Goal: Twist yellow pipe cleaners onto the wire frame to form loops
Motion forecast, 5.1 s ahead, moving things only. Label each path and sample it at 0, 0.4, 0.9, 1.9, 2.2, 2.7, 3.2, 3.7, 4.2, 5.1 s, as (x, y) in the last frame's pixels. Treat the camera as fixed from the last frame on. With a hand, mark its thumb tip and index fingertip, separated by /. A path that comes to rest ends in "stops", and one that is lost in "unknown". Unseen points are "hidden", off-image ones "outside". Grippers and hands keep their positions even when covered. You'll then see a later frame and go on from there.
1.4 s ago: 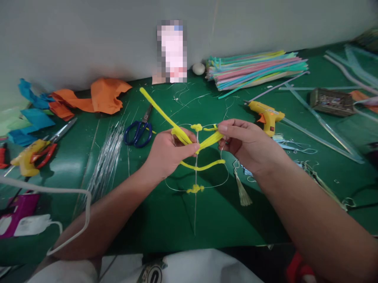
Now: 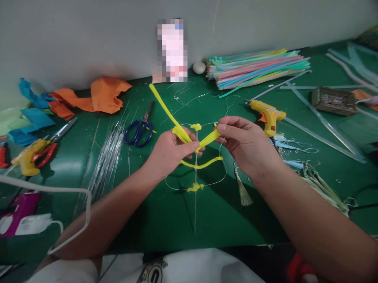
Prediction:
left hand: (203, 144)/(196, 142) (202, 145)/(195, 140) (204, 144)/(198, 144) (201, 142)/(196, 142) (196, 135)/(190, 137) (196, 137)/(190, 137) (198, 138)/(193, 135) (199, 132)/(195, 137) (197, 138)/(196, 137) (198, 137)/(191, 139)
right hand: (216, 127)/(221, 124) (215, 127)/(221, 124) (217, 126)/(223, 124) (196, 145)/(202, 149) (198, 144)/(201, 148) stops

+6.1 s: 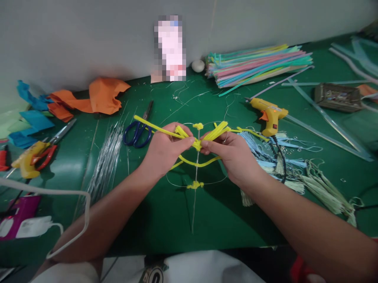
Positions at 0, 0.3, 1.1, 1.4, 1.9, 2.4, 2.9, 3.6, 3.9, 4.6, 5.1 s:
left hand: (195, 138)/(191, 139) (195, 138)/(191, 139) (195, 141)/(191, 137) (193, 142)/(191, 133) (195, 140)/(194, 130) (196, 141)/(195, 131) (191, 143)/(196, 126) (199, 145)/(197, 128) stops

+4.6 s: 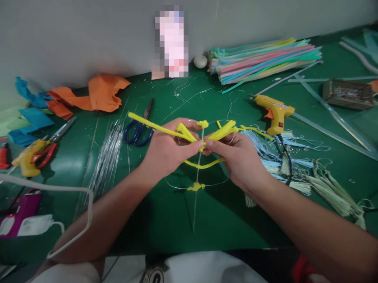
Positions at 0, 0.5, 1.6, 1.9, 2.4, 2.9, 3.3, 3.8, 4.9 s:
wire frame with yellow pipe cleaners: (200, 155) (197, 154) (207, 165) (207, 167) (204, 169) (205, 160) (202, 160) (203, 162) (205, 162)
left hand: (204, 144)/(200, 129) (203, 143)/(199, 128) (199, 145)/(204, 130) (196, 136)/(193, 129) (188, 124)/(186, 126) (206, 148)/(200, 136) (201, 146)/(193, 140) (204, 141)/(197, 141) (179, 113)/(187, 126)
right hand: (202, 142)/(204, 144) (200, 147)/(202, 147) (201, 149)/(207, 149) (200, 151)/(205, 150) (199, 152)/(202, 153) (202, 145)/(207, 146) (200, 144)/(204, 147) (201, 145)/(204, 150) (201, 151)/(207, 150)

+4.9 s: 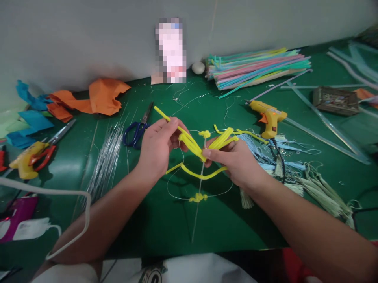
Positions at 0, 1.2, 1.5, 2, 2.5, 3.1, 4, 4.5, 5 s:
left hand: (178, 118)/(185, 130) (185, 123)/(187, 124) (185, 125)/(157, 103) (188, 130)/(186, 131) (195, 130)/(188, 126) (195, 129)/(189, 128) (195, 129)/(191, 131) (194, 130)/(188, 130) (196, 135)/(194, 133)

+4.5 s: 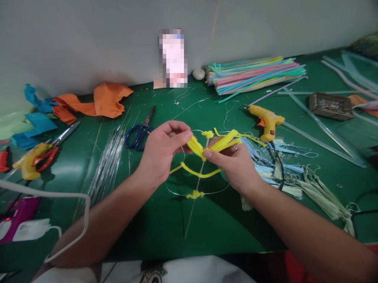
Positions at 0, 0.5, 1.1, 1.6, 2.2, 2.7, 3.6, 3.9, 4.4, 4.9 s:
left hand: (195, 133)/(189, 132) (197, 138)/(195, 136) (207, 145)/(201, 147) (205, 143)/(200, 144) (204, 140)/(200, 143) (204, 139)/(201, 140) (204, 147)/(192, 143) stops
right hand: (201, 154)/(207, 151) (200, 153)/(204, 150) (208, 147)/(211, 153) stops

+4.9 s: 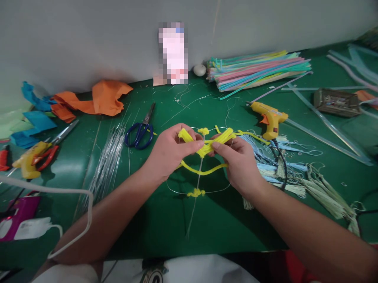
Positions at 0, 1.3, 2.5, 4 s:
left hand: (207, 144)/(194, 142) (205, 140)/(195, 140) (207, 138)/(203, 143) (207, 151)/(207, 149)

